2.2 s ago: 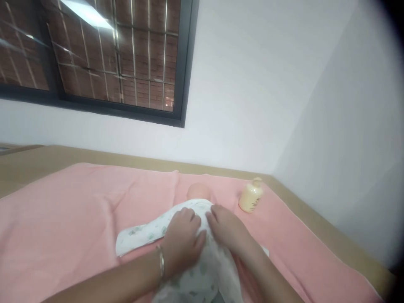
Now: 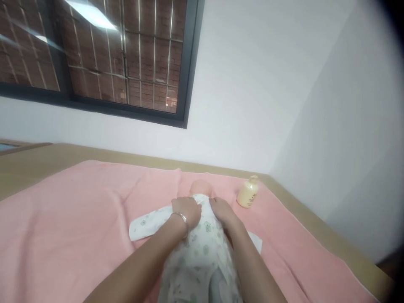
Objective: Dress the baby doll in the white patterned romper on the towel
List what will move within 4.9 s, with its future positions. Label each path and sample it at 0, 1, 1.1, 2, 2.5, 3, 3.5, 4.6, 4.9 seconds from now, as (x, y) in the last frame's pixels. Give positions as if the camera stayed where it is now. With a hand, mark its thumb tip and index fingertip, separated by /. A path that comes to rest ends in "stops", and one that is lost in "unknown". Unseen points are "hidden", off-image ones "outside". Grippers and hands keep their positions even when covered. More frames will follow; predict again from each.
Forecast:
left hand: (201, 202)/(192, 205) (204, 199)/(195, 206) (206, 201)/(195, 206) (199, 194)/(194, 204) (199, 195)/(193, 203) (199, 195)/(193, 203) (199, 195)/(193, 203) (199, 197)/(194, 204) (199, 199)/(194, 204)

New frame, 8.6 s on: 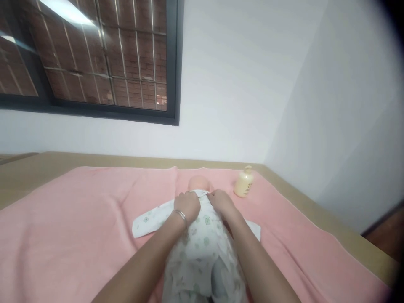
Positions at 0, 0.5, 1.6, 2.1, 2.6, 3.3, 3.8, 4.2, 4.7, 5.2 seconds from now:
right hand: (209, 194)/(210, 202) (206, 194)/(208, 201) (207, 192)/(208, 199) (207, 192)/(208, 199) (207, 192)/(209, 199) (207, 192)/(209, 199) (207, 192)/(208, 199) (207, 193)/(209, 199) (201, 200)/(205, 206) (204, 195)/(207, 205)

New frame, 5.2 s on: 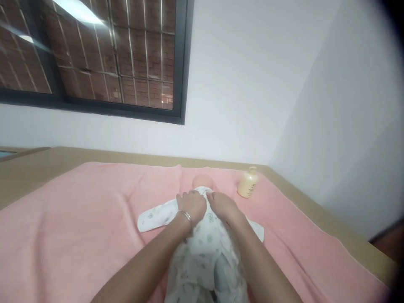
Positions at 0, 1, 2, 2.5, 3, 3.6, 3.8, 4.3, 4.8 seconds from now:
left hand: (201, 199)/(198, 199) (202, 199)/(198, 200) (201, 191)/(197, 199) (201, 192)/(197, 199) (202, 195)/(198, 200) (205, 191)/(197, 198) stops

